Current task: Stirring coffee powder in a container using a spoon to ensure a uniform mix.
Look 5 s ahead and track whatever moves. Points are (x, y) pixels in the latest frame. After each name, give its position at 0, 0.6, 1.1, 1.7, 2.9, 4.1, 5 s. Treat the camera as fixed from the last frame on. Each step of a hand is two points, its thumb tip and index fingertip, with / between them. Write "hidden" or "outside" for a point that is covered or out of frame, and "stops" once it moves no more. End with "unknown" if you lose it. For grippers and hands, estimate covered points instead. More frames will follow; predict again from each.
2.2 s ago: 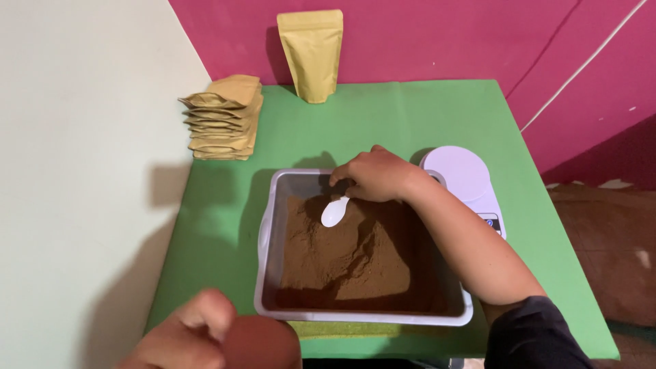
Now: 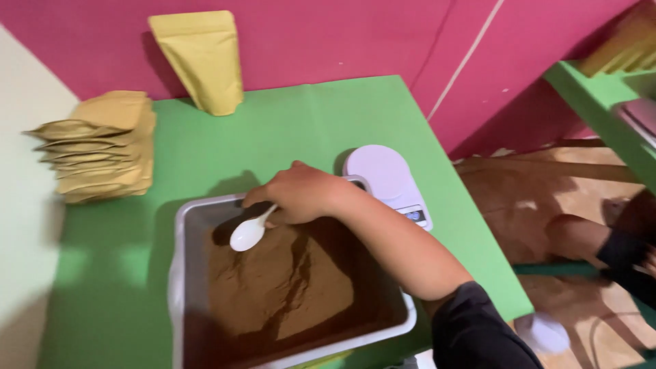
white plastic spoon: (251, 232) (250, 231) (241, 217) (238, 227) (241, 226) hidden (299, 257)
right hand: (268, 222)/(246, 207) (269, 224)/(250, 207) (266, 212)/(244, 195) (241, 215)/(239, 201) (256, 216)/(254, 207) (330, 235)/(338, 237) (307, 241)/(318, 240)

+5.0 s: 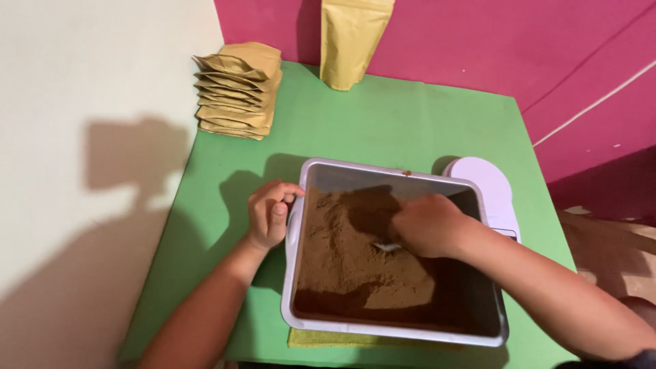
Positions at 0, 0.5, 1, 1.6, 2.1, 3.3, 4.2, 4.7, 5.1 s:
white plastic spoon: (388, 246) (413, 272) (397, 265) (380, 257) (387, 246) (369, 244) (371, 254) (383, 243) (424, 216)
right hand: (403, 234)/(412, 236) (415, 261)/(424, 259) (403, 226)/(408, 229) (398, 246)/(405, 247) (407, 235)/(409, 242) (395, 222)/(399, 230) (388, 233)/(392, 239) (400, 226)/(403, 236) (460, 215)/(461, 231)

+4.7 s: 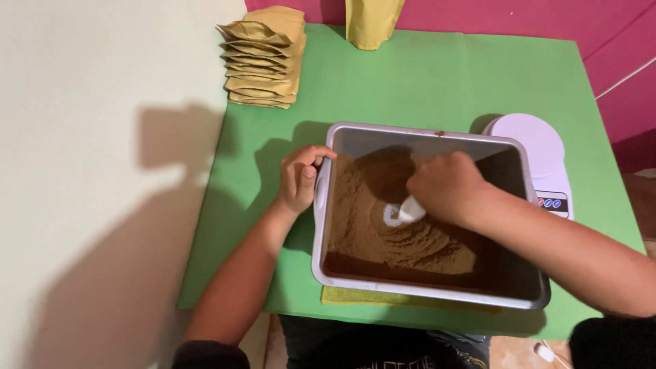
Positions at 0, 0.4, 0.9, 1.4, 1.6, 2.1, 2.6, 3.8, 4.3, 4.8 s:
white plastic spoon: (412, 209) (456, 180) (478, 233) (467, 272) (469, 228) (420, 176) (360, 203) (359, 203) (380, 167) (384, 162)
left hand: (309, 168)/(334, 158) (309, 171)/(334, 159) (307, 169)/(332, 158) (310, 168)/(335, 158) (310, 168)/(335, 158) (312, 167)/(338, 154) (313, 167)/(340, 154) (308, 169)/(333, 154) (319, 164)/(333, 149) (389, 214)/(390, 213)
right hand: (431, 191)/(434, 202) (496, 177)/(497, 194) (513, 224)/(512, 234) (476, 261)/(485, 263) (493, 217)/(496, 227) (434, 172)/(439, 174) (384, 183)/(385, 187) (376, 193)/(376, 201) (404, 152)/(407, 149) (401, 147)/(405, 142)

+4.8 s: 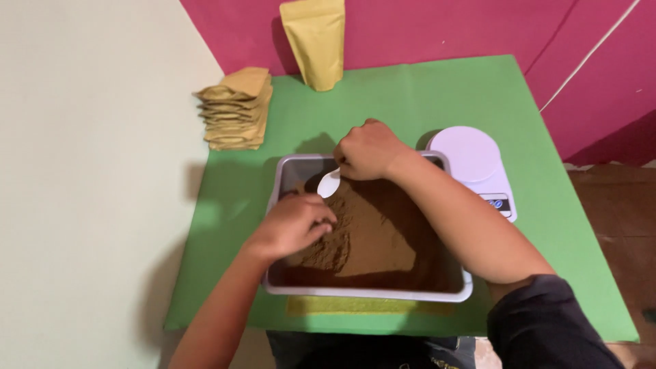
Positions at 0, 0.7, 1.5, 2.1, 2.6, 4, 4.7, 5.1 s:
white plastic spoon: (330, 182) (325, 179) (324, 182) (326, 181) (326, 179) (324, 190) (323, 196) (319, 190)
left hand: (327, 226)/(330, 224) (363, 254)/(359, 244) (356, 239)/(353, 239) (332, 240)/(330, 242) (339, 241)/(323, 248) (343, 250)/(327, 254) (342, 244)/(345, 233) (338, 247)/(341, 218)
right hand: (342, 168)/(347, 164) (337, 167)/(342, 164) (337, 168)/(342, 165) (342, 164)/(344, 165) (347, 160)/(346, 164) (345, 174)/(342, 177) (342, 178)/(337, 181) (332, 177)/(336, 174)

